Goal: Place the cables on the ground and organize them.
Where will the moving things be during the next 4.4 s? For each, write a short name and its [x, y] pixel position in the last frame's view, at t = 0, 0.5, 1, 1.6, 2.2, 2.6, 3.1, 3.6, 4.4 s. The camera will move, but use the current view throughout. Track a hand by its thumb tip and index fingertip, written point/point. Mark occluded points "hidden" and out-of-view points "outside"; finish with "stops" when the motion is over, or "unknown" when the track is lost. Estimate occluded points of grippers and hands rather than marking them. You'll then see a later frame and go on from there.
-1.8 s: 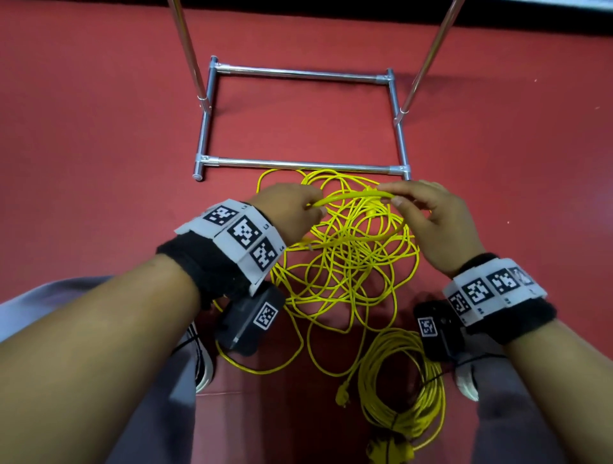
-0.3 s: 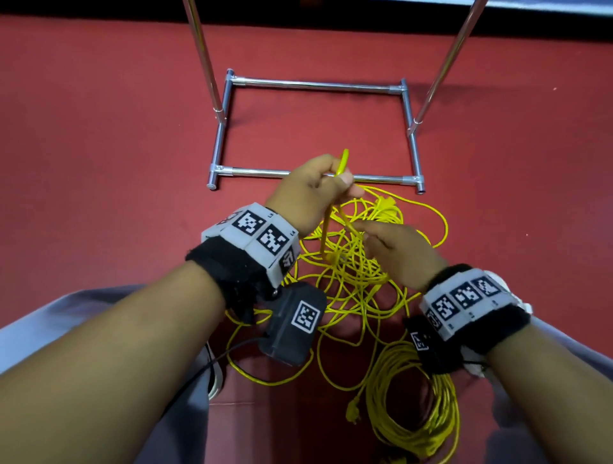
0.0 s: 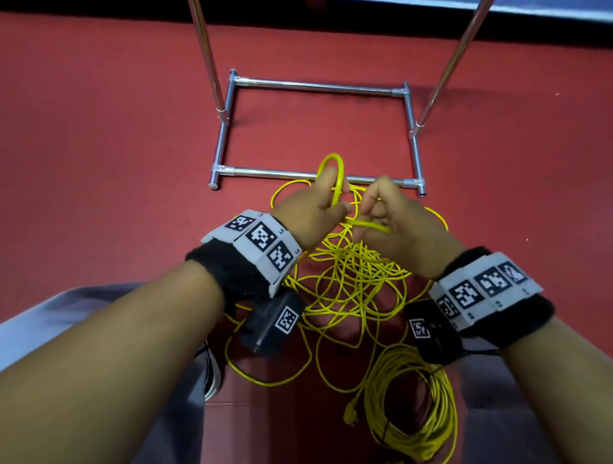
long loose yellow cable: [352, 263] [341, 253] [345, 248] [342, 256] [341, 256] [342, 249] [337, 251] [337, 247] [321, 239]
left hand: [355, 201]/[347, 191] [316, 191]/[310, 181] [303, 206]/[298, 195] [318, 177]/[317, 180] [299, 201]/[316, 195] [302, 206]/[290, 191] [342, 200]/[336, 210] [327, 207]/[325, 194] [287, 183]/[300, 189]
right hand: [356, 229]/[364, 212] [371, 236]/[363, 237] [385, 217]/[381, 205] [341, 228]/[342, 217] [358, 241]/[355, 234] [365, 220]/[358, 220] [343, 206]/[341, 195] [337, 193]/[329, 188] [308, 176]/[312, 139]

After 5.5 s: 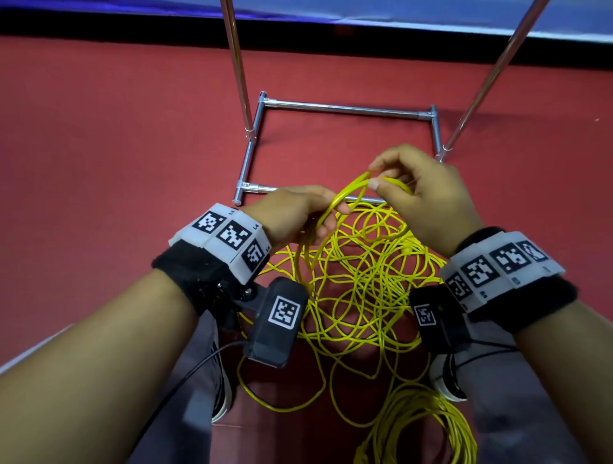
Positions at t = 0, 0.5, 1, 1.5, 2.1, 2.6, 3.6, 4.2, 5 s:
long loose yellow cable: [364, 273] [362, 272] [360, 279] [350, 268] [338, 269] [353, 262] [366, 258] [353, 282] [357, 259]
left hand: [328, 198]/[346, 212] [330, 189]/[344, 215] [323, 213]/[343, 218] [308, 160]/[332, 178] [291, 144]/[314, 157] [296, 160]/[321, 161] [363, 235]/[345, 208] [345, 191]/[325, 175] [308, 159]/[314, 167]
right hand: [369, 182]/[369, 168] [371, 195]/[354, 188] [357, 205]/[336, 188] [362, 209]/[361, 178] [349, 241]/[331, 234] [383, 183]/[373, 187] [394, 146]/[386, 146] [318, 248]/[312, 242] [390, 178]/[391, 175]

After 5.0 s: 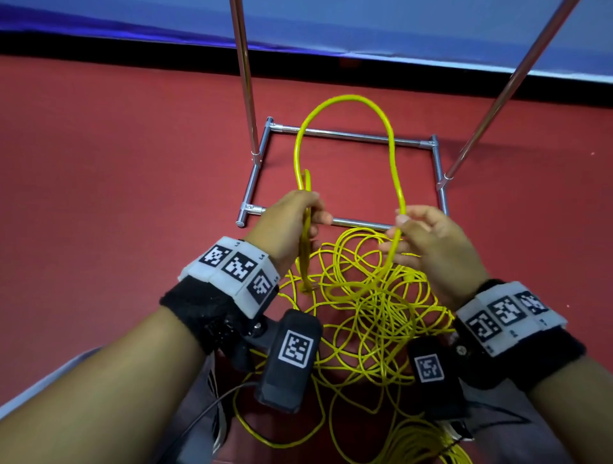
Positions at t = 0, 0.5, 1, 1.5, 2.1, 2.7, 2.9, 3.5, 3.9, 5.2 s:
long loose yellow cable: [364, 295] [355, 300] [367, 308] [375, 306] [371, 307] [369, 305] [372, 305] [365, 308] stops
left hand: [318, 194]/[324, 202] [322, 206]/[328, 197] [324, 220]/[326, 222] [313, 210]/[320, 210] [304, 186]/[312, 193] [312, 221]/[320, 208] [308, 216]/[311, 206] [339, 230]/[354, 216] [344, 232]/[368, 225] [327, 212]/[345, 225]
right hand: [397, 214]/[399, 212] [381, 266]/[373, 265] [362, 242]/[374, 232] [381, 247]/[381, 247] [358, 245]/[368, 234] [385, 239]/[391, 230] [386, 245]/[388, 241] [367, 256]/[349, 250] [365, 233]/[386, 216] [367, 210]/[378, 209]

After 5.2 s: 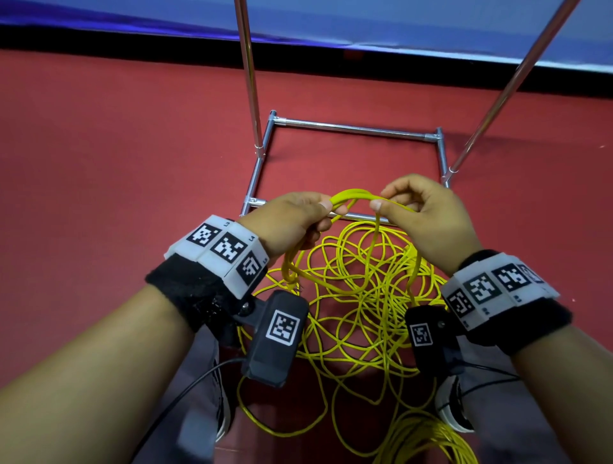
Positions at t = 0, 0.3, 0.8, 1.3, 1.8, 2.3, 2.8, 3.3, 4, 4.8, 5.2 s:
left hand: [330, 201]/[348, 214] [310, 182]/[330, 189] [333, 210]/[347, 211] [345, 220]/[355, 217] [328, 183]/[332, 180] [314, 172]/[318, 170] [346, 207]/[349, 205] [337, 208]/[334, 210] [309, 199]/[311, 204] [306, 165]/[312, 171] [325, 197]/[331, 199]
right hand: [370, 200]/[381, 199] [386, 240]/[378, 235] [380, 208]/[371, 198] [382, 182]/[373, 170] [355, 250]/[354, 245] [391, 220]/[375, 231] [355, 245]/[365, 271] [362, 239]/[369, 218] [395, 202]/[396, 210] [411, 220]/[415, 224] [360, 242]/[356, 233]

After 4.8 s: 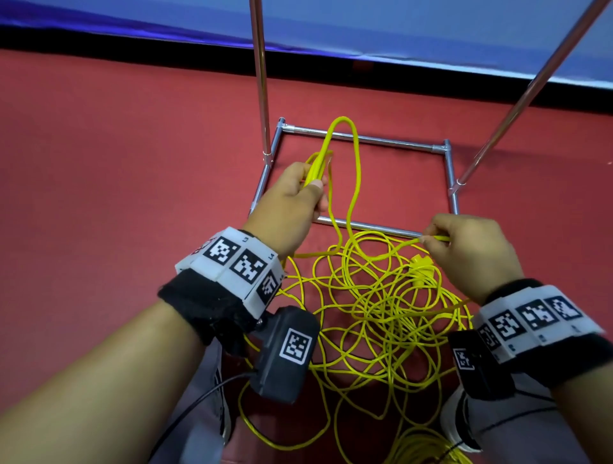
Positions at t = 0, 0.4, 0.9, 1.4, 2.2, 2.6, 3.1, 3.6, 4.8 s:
left hand: [322, 178]/[329, 184] [339, 210]/[347, 212] [352, 215]/[362, 220] [346, 199]/[359, 211] [350, 195]/[339, 193] [346, 187]/[336, 196] [342, 200]/[349, 208] [359, 210]/[351, 219] [345, 189]/[345, 199]
right hand: [424, 235]/[429, 239] [376, 258]/[372, 248] [409, 208]/[409, 193] [398, 245]/[391, 240] [387, 258]/[389, 249] [432, 203]/[406, 222] [399, 215]/[382, 225] [411, 216]/[409, 212] [395, 254]/[406, 262]

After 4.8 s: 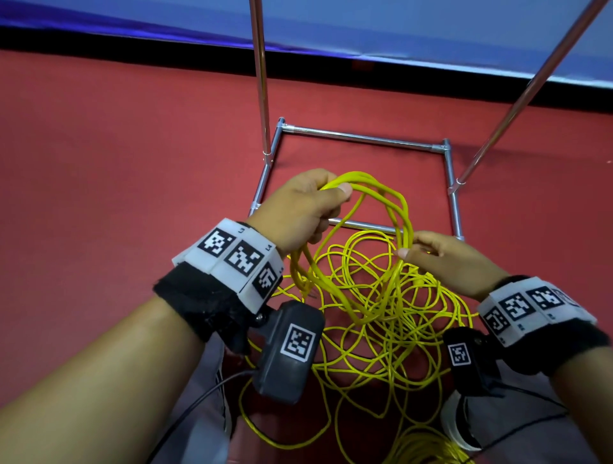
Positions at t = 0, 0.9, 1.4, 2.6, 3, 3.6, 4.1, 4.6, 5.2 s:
long loose yellow cable: [374, 306] [389, 302] [390, 302] [383, 301] [380, 292] [376, 300] [391, 309] [387, 303] [381, 305]
left hand: [345, 187]/[345, 197] [347, 197]/[346, 200] [347, 179]/[347, 187] [328, 173]/[328, 186] [317, 146]/[324, 162] [324, 159]/[325, 176] [372, 217]/[363, 222] [315, 166]/[311, 173] [307, 164]/[310, 173]
right hand: [395, 252]/[406, 260] [426, 227]/[427, 231] [375, 253]/[389, 230] [417, 224]/[414, 217] [410, 246]/[398, 244] [406, 239]/[404, 247] [380, 226]/[372, 231] [411, 222]/[418, 219] [400, 265]/[389, 264]

